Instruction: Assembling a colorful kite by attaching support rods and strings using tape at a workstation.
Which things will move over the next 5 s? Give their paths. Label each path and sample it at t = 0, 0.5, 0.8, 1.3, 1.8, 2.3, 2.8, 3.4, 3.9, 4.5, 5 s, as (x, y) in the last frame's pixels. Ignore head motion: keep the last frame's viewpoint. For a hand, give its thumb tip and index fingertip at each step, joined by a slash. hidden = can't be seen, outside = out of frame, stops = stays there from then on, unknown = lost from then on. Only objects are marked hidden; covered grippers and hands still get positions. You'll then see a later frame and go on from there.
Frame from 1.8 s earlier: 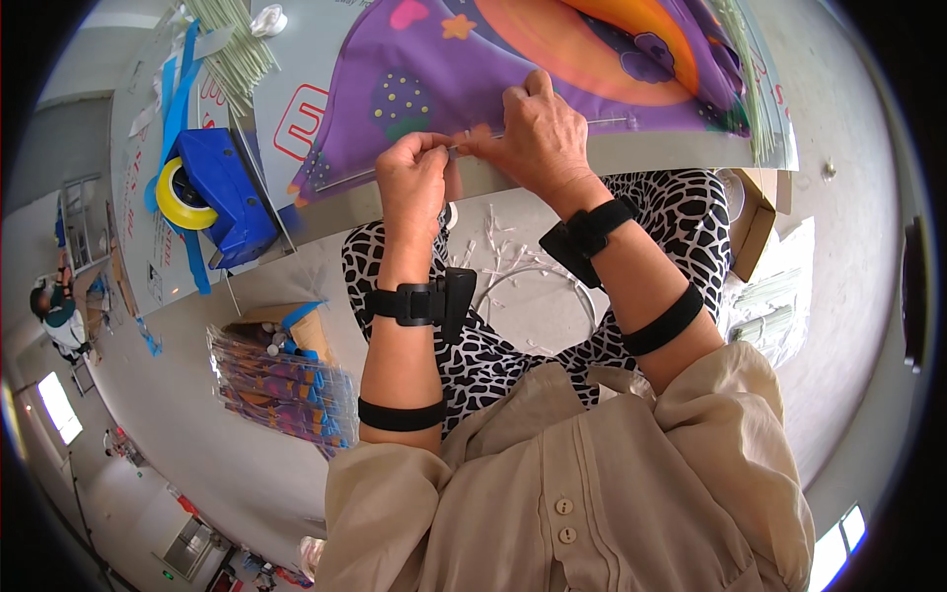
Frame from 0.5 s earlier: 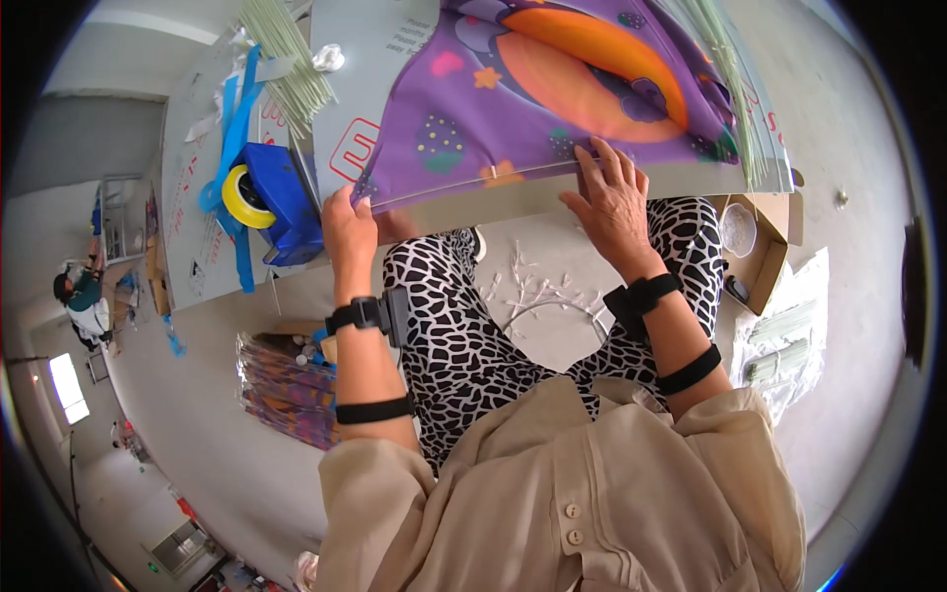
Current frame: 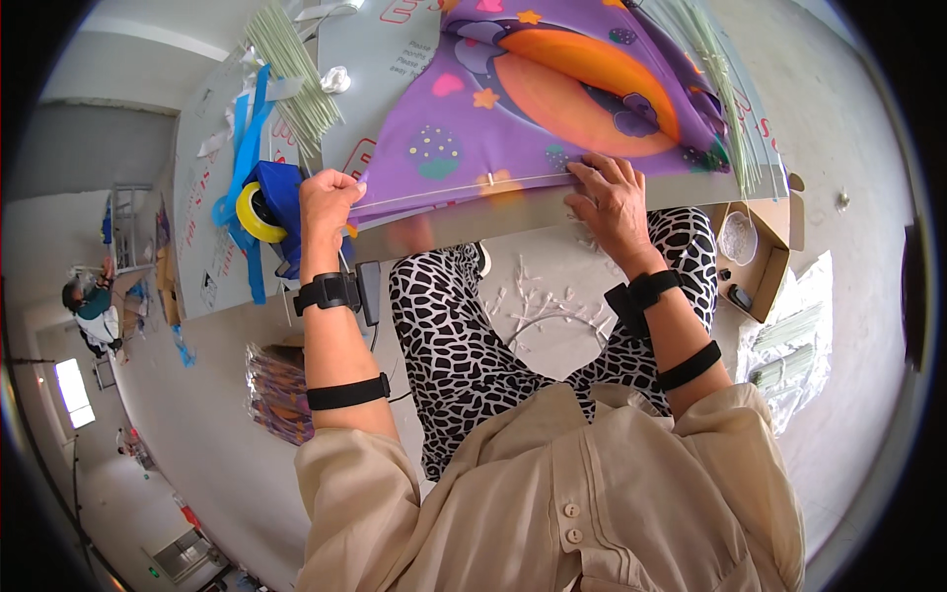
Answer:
purple patterned kite sheet: (525, 115) (522, 101) (567, 12) (576, 18) (583, 21) (583, 21) hidden hidden hidden hidden hidden
thin white kite rod with connector: (491, 184) (483, 153) hidden hidden hidden hidden hidden hidden hidden hidden hidden
thin white kite rod with connector: hidden hidden hidden hidden hidden (535, 109) (487, 146) (491, 188) stops
left hand: (364, 186)/(357, 184) (305, 145)/(305, 144) (429, 185)/(416, 155) (462, 231)/(454, 181) (460, 231)/(454, 179) (539, 201)/(538, 197) (408, 175)/(414, 173) (420, 205)/(423, 205) (443, 204)/(450, 197) stops
right hand: (576, 201)/(576, 167) (577, 165)/(580, 153) (621, 73)/(625, 76) (676, 61)/(686, 68) (733, 121)/(734, 125) (555, 208)/(556, 212) (547, 225)/(548, 224) (509, 185)/(509, 183) (502, 190)/(507, 189) stops

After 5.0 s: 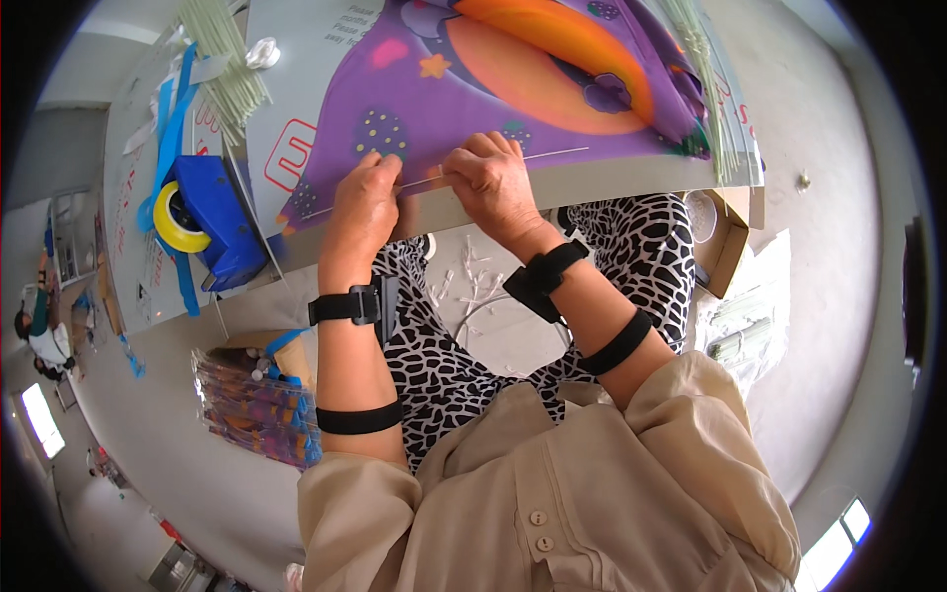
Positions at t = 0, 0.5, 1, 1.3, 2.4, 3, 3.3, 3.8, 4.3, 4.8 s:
thin white kite rod: (266, 244) (266, 244) (266, 244) (266, 244) (272, 289) (294, 325) (289, 315) (277, 323) (288, 334) (281, 337)
blue tape dispenser with yellow roll: (210, 222) (210, 222) (210, 222) (210, 222) (210, 222) (210, 222) (199, 202) (191, 188) stops
left hand: (384, 185)/(389, 176) (383, 183)/(389, 175) (385, 184)/(393, 181) (373, 189)/(371, 189) (292, 295)/(306, 293) (265, 276)/(216, 279) (246, 227)/(210, 230) (192, 209)/(197, 211) (216, 261)/(210, 286) (366, 420)/(373, 428)
right hand: (451, 172)/(453, 172) (449, 172)/(450, 171) (451, 173)/(455, 171) (451, 172)/(460, 170) (358, 245)/(367, 240) (329, 346)/(337, 356) (329, 341)/(338, 352) (302, 330)/(311, 340) (294, 321)/(300, 326) (292, 325)/(298, 331)

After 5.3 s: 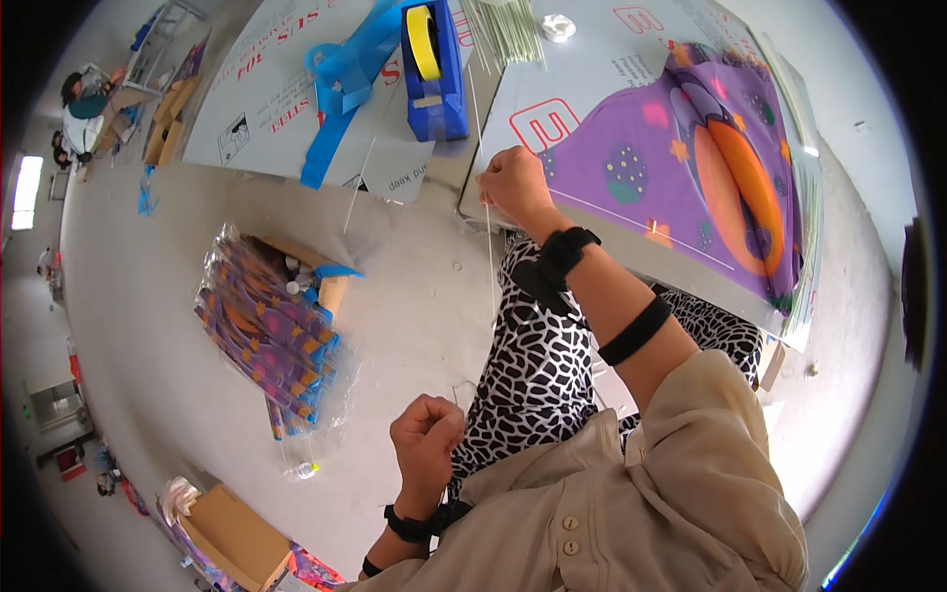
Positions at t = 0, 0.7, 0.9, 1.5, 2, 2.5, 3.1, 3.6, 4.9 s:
thin white kite rod with connector: (653, 228) (653, 228) (653, 228) (653, 228) (653, 228) (653, 228) (640, 223) (639, 226) (632, 224)
thin white kite rod: (487, 200) (501, 140) stops
piece of clear tape: hidden hidden hidden hidden (682, 170) (742, 288) (724, 265) (728, 268) (714, 263)
left hand: (453, 415)/(453, 422) (467, 423)/(464, 426) (453, 430)/(450, 434) (440, 420)/(435, 423) (416, 381)/(415, 378) (486, 238)/(488, 235) (493, 174)/(491, 169) (504, 174)/(501, 174) (491, 170)/(490, 170)
right hand: (485, 178)/(486, 185) (444, 108)/(447, 113) (443, 122)/(448, 127) (440, 125)/(441, 124) (708, 157)/(715, 168) (753, 292)/(757, 297) (731, 266)/(732, 270) (735, 267)/(735, 273) (721, 267)/(724, 278)

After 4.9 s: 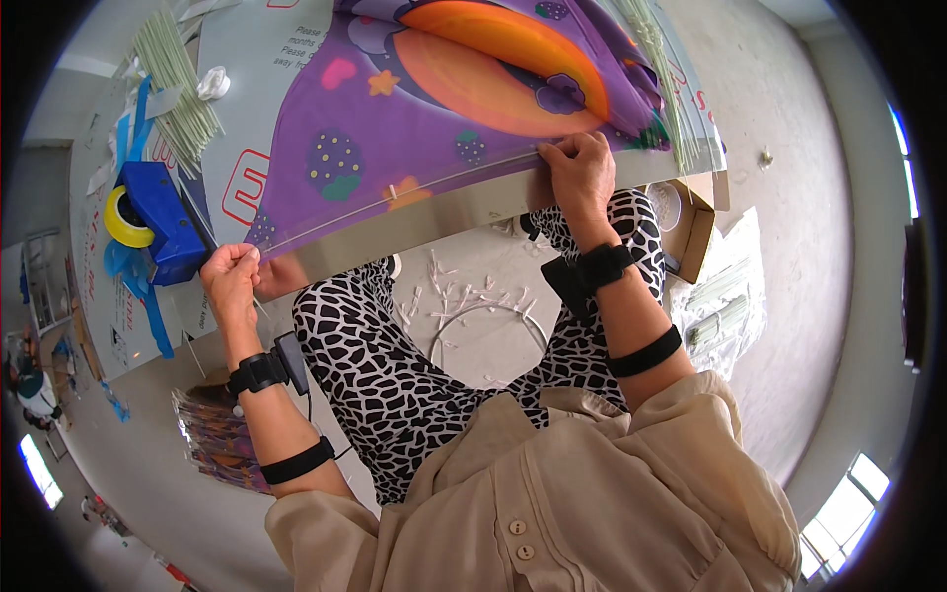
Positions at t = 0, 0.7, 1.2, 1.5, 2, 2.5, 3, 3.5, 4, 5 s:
left hand: (254, 249)/(254, 249) (264, 244)/(263, 243) (264, 244)/(264, 246) (263, 244)/(263, 247) (264, 243)/(262, 248) (265, 253)/(256, 262) (321, 242)/(305, 214) (322, 259)/(277, 233) (161, 252)/(162, 254) (176, 285)/(178, 289)
right hand: (543, 150)/(558, 157) (551, 148)/(568, 154) (551, 146)/(568, 155) (551, 147)/(568, 156) (550, 143)/(570, 150) (550, 148)/(572, 156) (523, 167)/(526, 144) (503, 218)/(535, 142) (453, 229)/(458, 223) unknown

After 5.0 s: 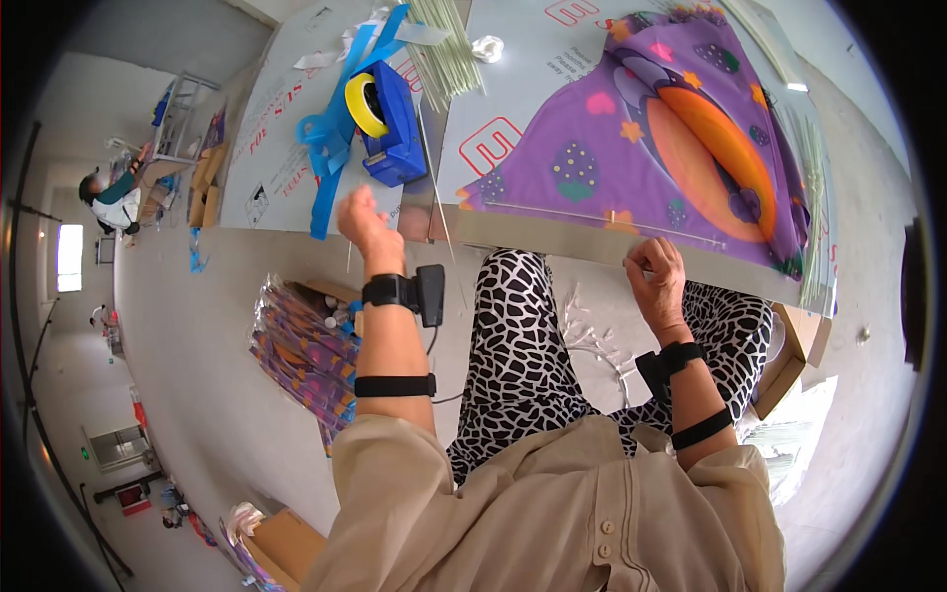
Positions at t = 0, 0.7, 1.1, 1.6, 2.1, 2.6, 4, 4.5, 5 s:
piece of clear tape: hidden hidden hidden hidden hidden (386, 183) (590, 204) (594, 197) (564, 173)
left hand: (368, 185)/(368, 189) (362, 158)/(342, 156) (378, 173)/(374, 179) (381, 175)/(375, 181) (382, 176)/(378, 179) (405, 187)/(380, 186) (600, 220)/(590, 205) (601, 220)/(594, 204) (573, 210)/(563, 185)

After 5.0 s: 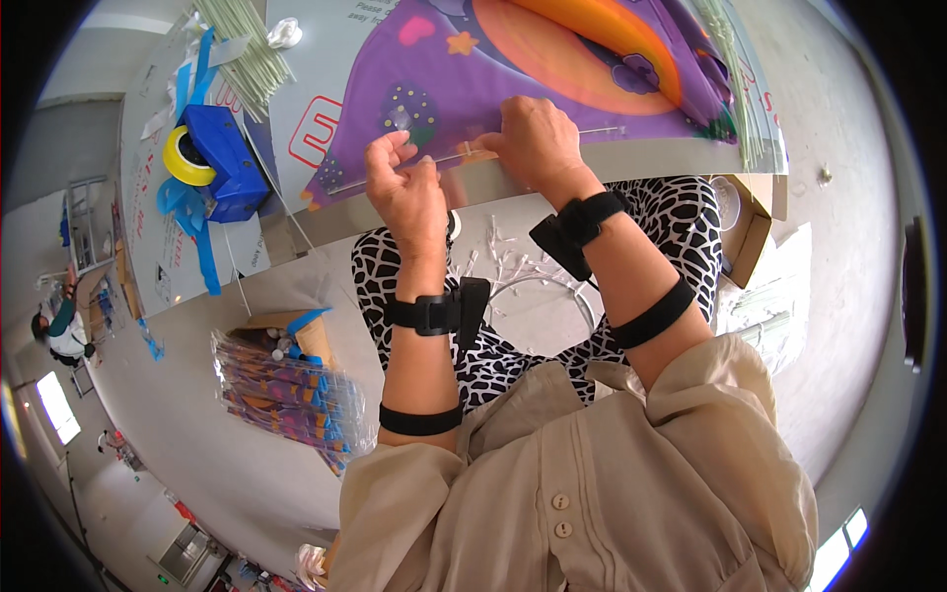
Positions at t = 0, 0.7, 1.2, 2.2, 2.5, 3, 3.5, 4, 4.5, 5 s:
purple patterned kite sheet: (518, 71) (518, 71) (518, 71) (518, 71) (518, 71) (518, 71) (516, 62) outside outside outside
piece of clear tape: (401, 123) (451, 138) (460, 141) (450, 153) hidden hidden hidden hidden hidden hidden
left hand: (427, 158)/(404, 137) (442, 153)/(447, 154) (448, 150)/(453, 151) (439, 164)/(422, 144) (474, 179)/(457, 130) (399, 180)/(354, 164) (321, 164)/(311, 162) (359, 164)/(360, 169) (435, 209)/(435, 204) (447, 200)/(448, 200)
right hand: (483, 143)/(509, 131) (479, 126)/(508, 129) (483, 117)/(508, 128) (478, 153)/(509, 128) (491, 180)/(476, 126) (518, 175)/(535, 111) (549, 164)/(554, 112) (642, 15)/(644, 19) (722, 61)/(725, 63) (718, 63)/(720, 66)

